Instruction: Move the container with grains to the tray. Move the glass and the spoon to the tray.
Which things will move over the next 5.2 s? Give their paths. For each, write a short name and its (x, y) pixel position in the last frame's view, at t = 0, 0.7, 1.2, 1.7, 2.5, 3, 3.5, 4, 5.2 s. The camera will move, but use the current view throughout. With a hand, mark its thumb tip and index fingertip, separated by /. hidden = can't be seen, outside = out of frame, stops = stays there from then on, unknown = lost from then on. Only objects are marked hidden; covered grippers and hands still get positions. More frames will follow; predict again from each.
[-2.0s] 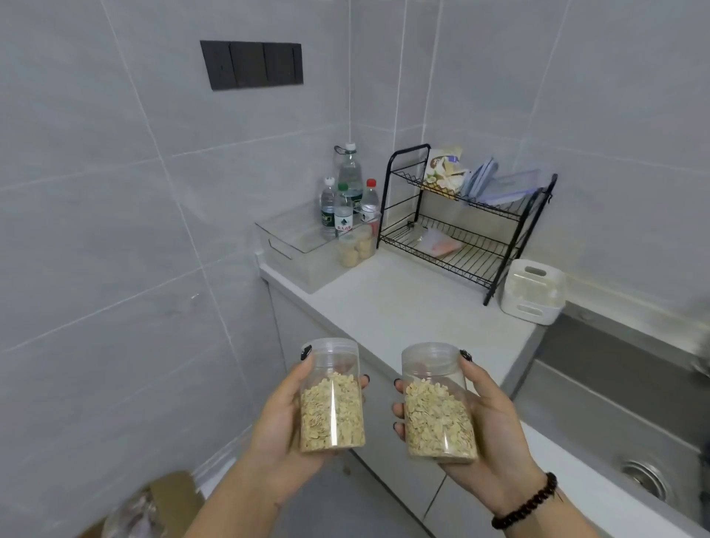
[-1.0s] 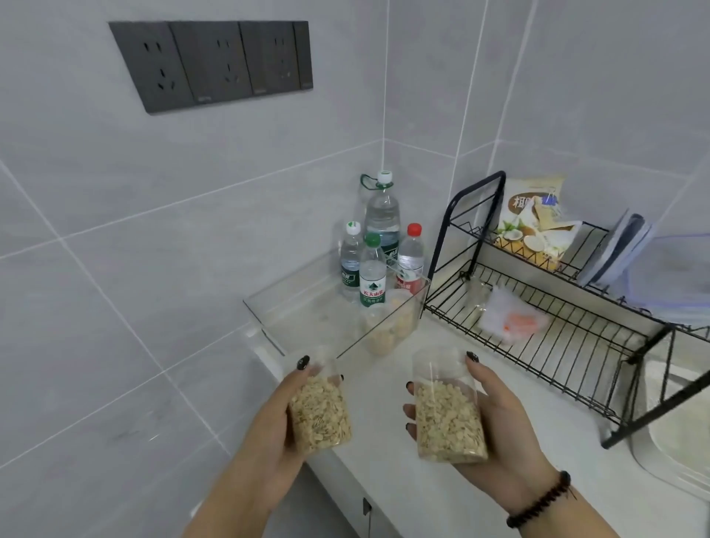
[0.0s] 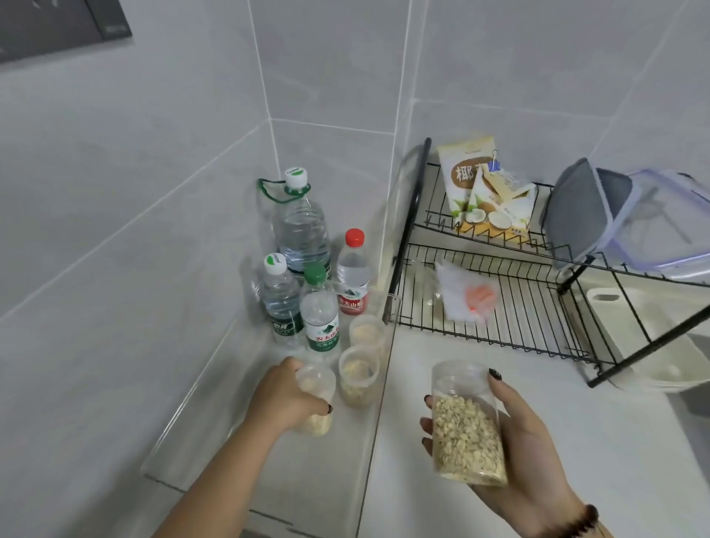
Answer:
clear lidded jar of oats: (315, 398) (321, 365) (320, 368) (320, 370) (320, 370) (320, 370) (320, 370) hidden hidden
clear lidded jar of oats: (467, 425) (418, 416) (321, 362) (264, 339) (281, 351) (282, 360) (323, 430) hidden hidden
left hand: (333, 409)/(310, 375) (332, 384)/(317, 343) (326, 389)/(318, 329) (298, 375)/(269, 332) (297, 379)/(267, 346) (299, 387)/(270, 350) (523, 477)/(512, 443) outside unknown
right hand: (485, 386)/(426, 382) (448, 394)/(399, 392) (337, 369)/(348, 328) (310, 369)/(321, 334) (374, 388)/(374, 362) (411, 401)/(417, 369) outside/(650, 519) outside unknown

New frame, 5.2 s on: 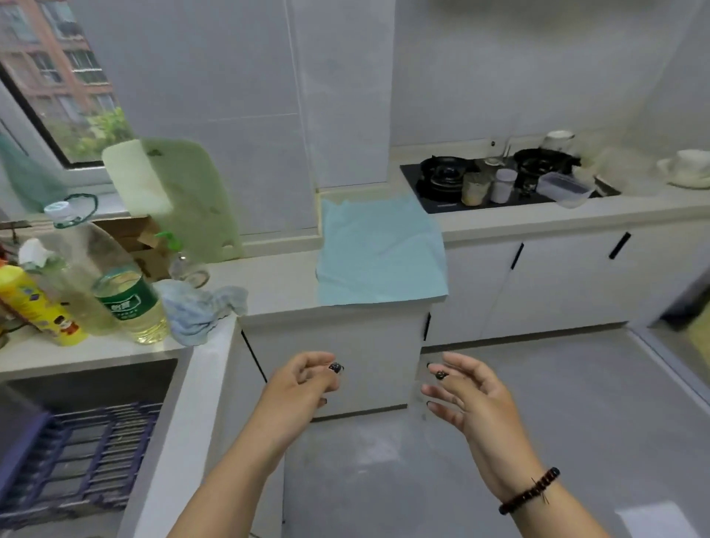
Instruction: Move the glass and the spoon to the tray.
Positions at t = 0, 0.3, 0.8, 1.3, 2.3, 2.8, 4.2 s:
clear lidded jar of oats: hidden hidden (594, 166) (594, 166) (594, 166) (594, 166) (592, 140)
left hand: (334, 375)/(337, 359) (424, 315)/(421, 305) (573, 234)/(570, 228) (593, 190)/(594, 190) (576, 135)/(578, 134) (594, 126)/(593, 124) (618, 128)/(607, 117)
right hand: (442, 378)/(441, 359) (512, 330)/(510, 315) (625, 235)/(623, 225) (655, 201)/(651, 195) (633, 138)/(630, 137) (618, 136)/(621, 135) (617, 109)/(606, 110)

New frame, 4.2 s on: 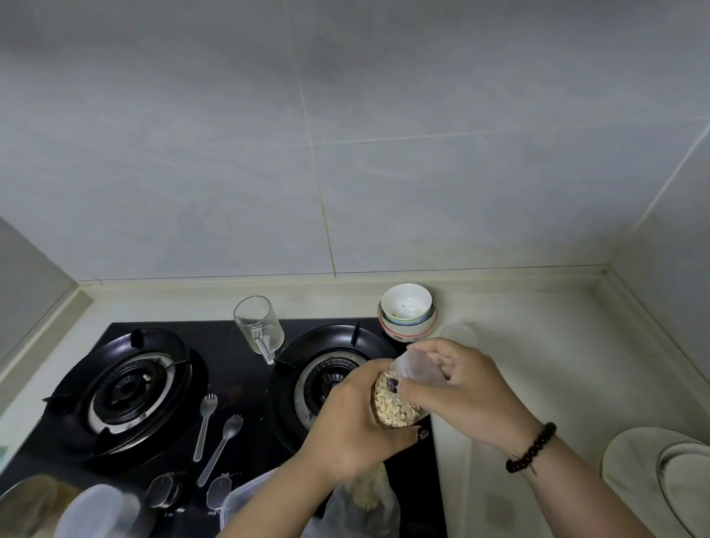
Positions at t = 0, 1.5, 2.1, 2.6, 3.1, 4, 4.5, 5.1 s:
clear lidded jar of oats: (405, 390) (357, 386) (281, 407) (107, 497) outside hidden hidden hidden
clear lidded jar of oats: (457, 336) (454, 345) (384, 364) (218, 458) outside hidden hidden hidden
left hand: (420, 434)/(411, 371) (376, 412)/(358, 373) (296, 437)/(284, 394) outside/(81, 485) outside unknown
right hand: (398, 392)/(402, 356) (436, 356)/(458, 322) (368, 369)/(387, 325) (150, 465)/(166, 421) outside unknown

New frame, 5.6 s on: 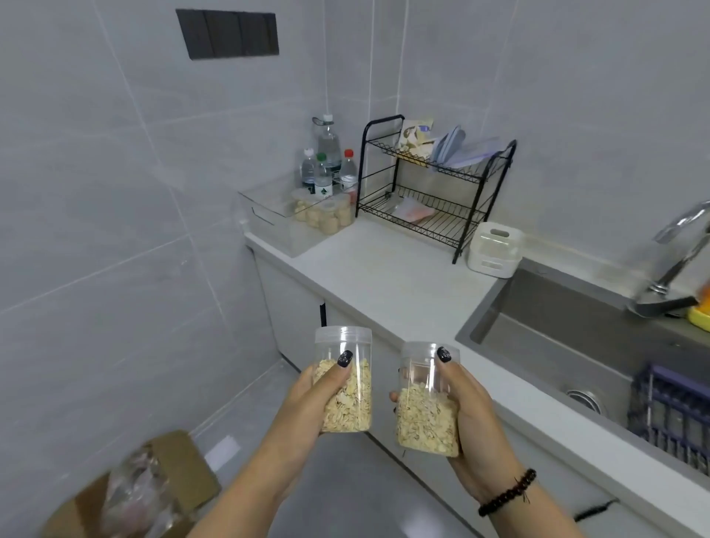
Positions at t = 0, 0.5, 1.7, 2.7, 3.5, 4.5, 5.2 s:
clear lidded jar of oats: (344, 379) (305, 268) (291, 181) (299, 207) (297, 204) hidden hidden
clear lidded jar of oats: (428, 399) (360, 266) (319, 171) (307, 211) (309, 211) hidden hidden
left hand: (355, 359)/(358, 361) (311, 249)/(313, 266) (299, 186)/(291, 181) (297, 210)/(301, 205) (298, 210)/(302, 201) (389, 244)/(397, 238) (493, 408)/(513, 414)
right hand: (437, 361)/(410, 361) (354, 242)/(352, 260) (317, 161)/(326, 163) (298, 225)/(311, 215) (313, 189)/(317, 184) (398, 272)/(401, 263) (491, 470)/(503, 464)

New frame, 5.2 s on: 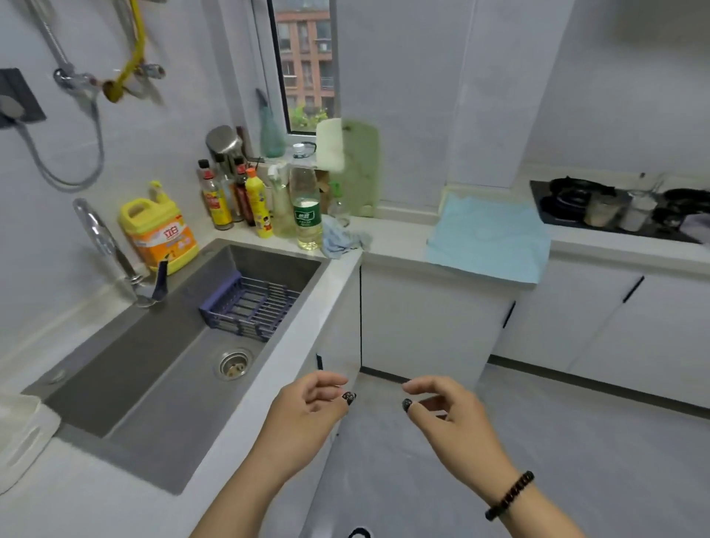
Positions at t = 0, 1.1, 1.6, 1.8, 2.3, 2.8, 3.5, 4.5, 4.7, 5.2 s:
clear rectangular plastic container: (697, 227) (697, 227) (697, 227) (697, 227) (697, 227) (697, 227) outside outside outside outside
left hand: (353, 400)/(350, 383) (538, 262)/(542, 256) (669, 249)/(675, 243) (682, 244)/(688, 238) (674, 200)/(677, 196) (675, 195)/(682, 185) outside/(707, 219) (709, 191)/(707, 194) outside outside
right hand: (405, 400)/(402, 389) (581, 279)/(579, 269) outside outside outside outside outside outside outside outside

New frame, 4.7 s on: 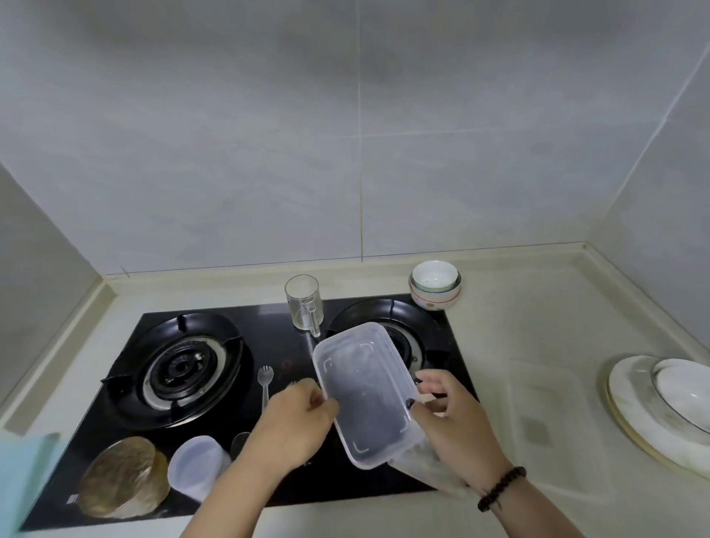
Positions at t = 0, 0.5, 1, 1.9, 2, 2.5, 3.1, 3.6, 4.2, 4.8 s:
clear rectangular plastic container: (368, 395) (544, 395) (564, 424) (561, 418) stops
clear zip bag of grains: (427, 468) (427, 468) (427, 468) (427, 468) (427, 468) (437, 437) (503, 399) (565, 403) (544, 435) hidden
left hand: (332, 397)/(323, 413) (504, 381)/(499, 393) (529, 393)/(522, 401) (433, 403)/(425, 385) (423, 410)/(408, 394) (433, 434)/(429, 436) (524, 389)/(523, 379) (554, 399)/(559, 380) (522, 411)/(526, 397) (404, 412)/(407, 397)
right hand: (409, 400)/(411, 375) (581, 403)/(582, 397) (596, 436)/(598, 432) (530, 393)/(524, 375) (498, 398)/(491, 380) (446, 473)/(434, 405) (515, 421)/(498, 382) (586, 406)/(580, 404) (566, 438)/(559, 434) (451, 382)/(443, 352)

